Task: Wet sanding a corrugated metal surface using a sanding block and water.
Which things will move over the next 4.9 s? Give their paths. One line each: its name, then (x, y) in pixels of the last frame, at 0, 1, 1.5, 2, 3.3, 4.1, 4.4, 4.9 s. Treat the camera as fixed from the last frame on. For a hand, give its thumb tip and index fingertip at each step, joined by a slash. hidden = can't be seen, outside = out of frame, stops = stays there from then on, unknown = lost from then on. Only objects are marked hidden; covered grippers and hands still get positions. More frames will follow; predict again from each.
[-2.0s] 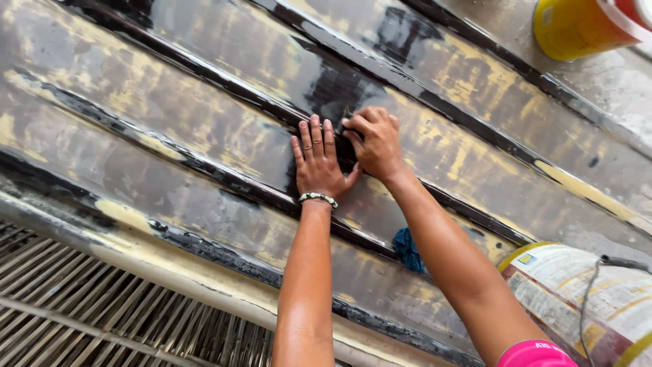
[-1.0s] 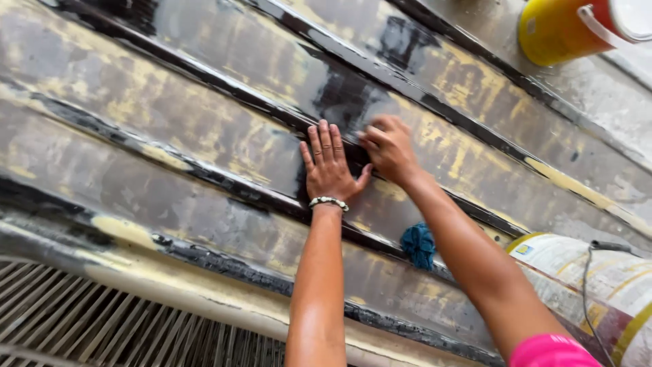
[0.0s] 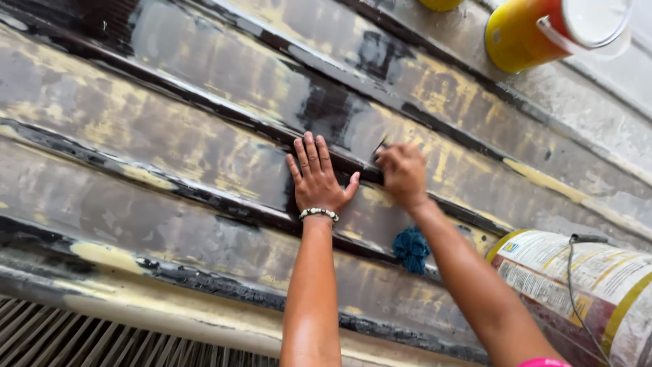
blue cloth rag: (411, 249) (431, 240) (476, 169) (373, 189) stops
black sanding block with sandpaper: (381, 151) (463, 199) (399, 136) (419, 164) (376, 127) (360, 128) (374, 145) (353, 130)
left hand: (354, 172)/(314, 135) (429, 251)/(431, 236) (503, 165)/(493, 163) (365, 159)/(337, 133) (352, 145)/(313, 118) (341, 142)/(314, 118) stops
right hand: (382, 160)/(379, 156) (475, 194)/(472, 189) (425, 137)/(402, 146) (412, 172)/(419, 158) (376, 134)/(376, 125) (360, 130)/(358, 124) (378, 154)/(372, 150) (355, 138)/(349, 134)

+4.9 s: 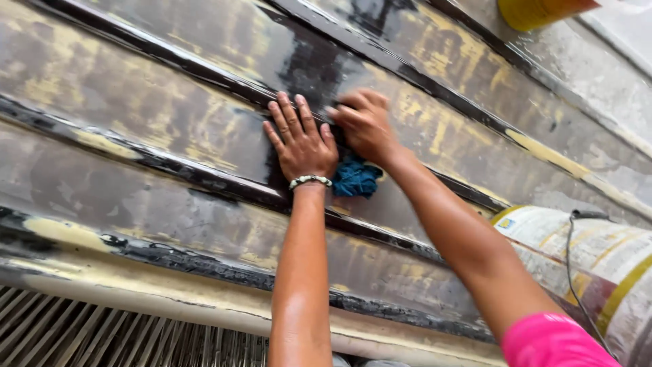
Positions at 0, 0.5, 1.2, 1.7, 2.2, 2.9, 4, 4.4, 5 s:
blue cloth rag: (354, 177) (354, 177) (354, 177) (354, 177) (354, 177) (354, 177) (354, 177) (354, 177) (418, 202)
black sanding block with sandpaper: (337, 110) (347, 73) (330, 112) (354, 100) (391, 88) (420, 131) (460, 157) (459, 158) (466, 155)
left hand: (324, 125)/(295, 96) (323, 127)/(295, 97) (322, 126)/(308, 96) (323, 127)/(307, 97) (324, 127)/(308, 95) (327, 127)/(311, 95) (327, 126)/(312, 94) (334, 129)/(315, 99) (419, 220)/(422, 187)
right hand: (339, 120)/(333, 114) (351, 88)/(347, 83) (328, 112)/(326, 109) (361, 96)/(364, 100) (385, 104)/(386, 108) (432, 130)/(432, 125) (450, 159)/(453, 156) (452, 160)/(460, 152) (459, 157)/(469, 147)

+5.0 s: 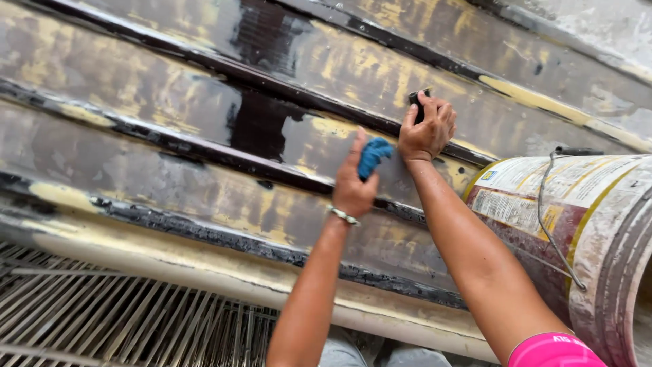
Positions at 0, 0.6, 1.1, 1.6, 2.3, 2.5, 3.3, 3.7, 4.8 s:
blue cloth rag: (373, 156) (369, 150) (361, 128) (258, 166) stops
black sanding block with sandpaper: (419, 104) (418, 105) (300, 120) (280, 148) (272, 149) (268, 126) (285, 147) (296, 161) (306, 164)
left hand: (372, 171)/(367, 137) (372, 150)/(370, 133) (372, 119)/(358, 123) (273, 170)/(247, 152) (268, 166)/(244, 149) (267, 165)/(243, 148) (267, 168)/(242, 152) (269, 168)/(245, 152) (284, 169)/(243, 151)
right hand: (413, 107)/(420, 95) (413, 106)/(420, 94) (298, 127)/(296, 113) (285, 153)/(282, 143) (276, 159)/(269, 154) (272, 132)/(268, 126) (297, 156)/(282, 136) (303, 171)/(290, 153) (304, 166)/(302, 147)

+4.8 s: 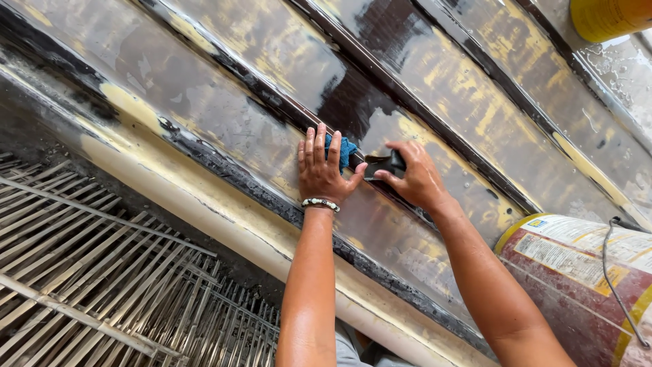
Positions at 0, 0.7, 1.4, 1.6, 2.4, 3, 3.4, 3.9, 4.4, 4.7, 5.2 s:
blue cloth rag: (341, 150) (341, 149) (340, 150) (339, 152) (339, 154) (335, 152) (336, 150) (336, 151) (340, 153) (317, 163) (317, 163)
black sanding block with sandpaper: (386, 165) (427, 105) (404, 137) (371, 149) (375, 175) (373, 179) (370, 172) (374, 171) (384, 150) (400, 169) (400, 163)
left hand: (363, 162)/(336, 129) (361, 162)/(335, 130) (359, 163)/(333, 130) (358, 162)/(332, 132) (347, 161)/(334, 132) (351, 162)/(332, 131) (364, 171)/(331, 130) (366, 168)/(330, 130) (350, 162)/(332, 136) (389, 148)/(367, 114) (379, 143)/(366, 107)
right hand: (384, 167)/(389, 148) (416, 119)/(438, 104) (395, 145)/(408, 121) (366, 159)/(380, 123) (370, 189)/(378, 170) (370, 190)/(377, 174) (354, 183)/(373, 163) (368, 180)/(377, 168) (378, 158)/(387, 145) (393, 183)/(401, 169) (395, 173)/(405, 162)

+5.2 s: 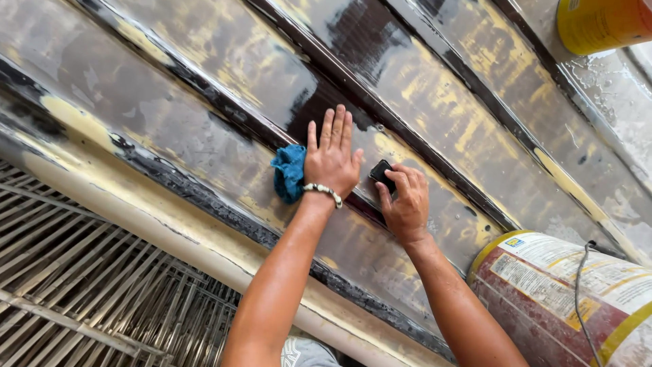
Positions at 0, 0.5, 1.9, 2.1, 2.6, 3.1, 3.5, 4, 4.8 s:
blue cloth rag: (289, 171) (289, 171) (301, 142) (302, 149) (302, 149) (301, 145) (302, 147) (300, 149) hidden
black sanding block with sandpaper: (383, 174) (385, 173) (351, 102) (350, 132) (352, 148) (352, 102) (358, 106) (343, 150) (320, 123)
left hand: (363, 152)/(350, 113) (363, 156)/(360, 121) (313, 139)/(300, 114) (313, 138)/(301, 113) (313, 139)/(300, 112) (315, 140)/(302, 115) (315, 137)/(302, 112) (315, 134)/(301, 110) (305, 132)/(295, 105)
right hand: (378, 185)/(388, 174) (379, 184)/(389, 164) (349, 121)/(351, 108) (344, 141)/(345, 123) (352, 146)/(356, 126) (352, 129)/(353, 108) (357, 127)/(359, 107) (343, 157)/(338, 147) (314, 136)/(311, 128)

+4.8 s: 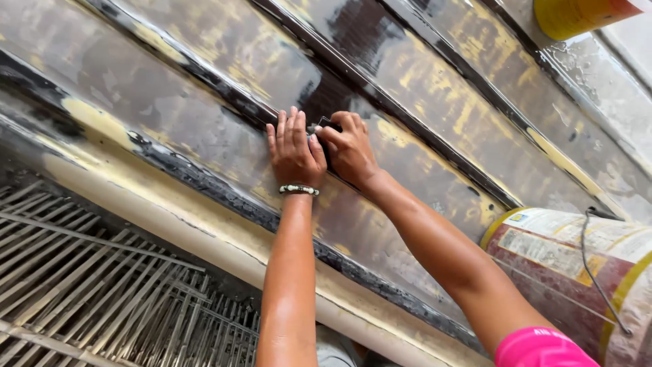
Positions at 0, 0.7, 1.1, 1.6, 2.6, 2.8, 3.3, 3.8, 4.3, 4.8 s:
blue cloth rag: hidden hidden (303, 141) (307, 143) (279, 183) (279, 183) (306, 185) (278, 150) (263, 126) (262, 123)
black sanding block with sandpaper: (327, 127) (345, 133) (351, 105) (348, 145) (367, 141) (369, 113) (337, 118) (314, 103) (313, 67) (317, 84)
left hand: (314, 138)/(302, 113) (312, 137)/(300, 113) (313, 137)/(300, 112) (313, 133)/(299, 111) (351, 183)/(326, 138) outside (320, 170)/(298, 135) (296, 143)/(269, 113) (293, 136)/(267, 106) (290, 130)/(264, 100)
right hand: (322, 140)/(319, 133) (344, 142)/(337, 133) (348, 124)/(343, 119) (350, 145)/(344, 133) (368, 145)/(372, 130) (367, 128)/(371, 112) (339, 129)/(345, 109) (311, 112)/(308, 90) (312, 79)/(315, 56) (320, 94)/(316, 67)

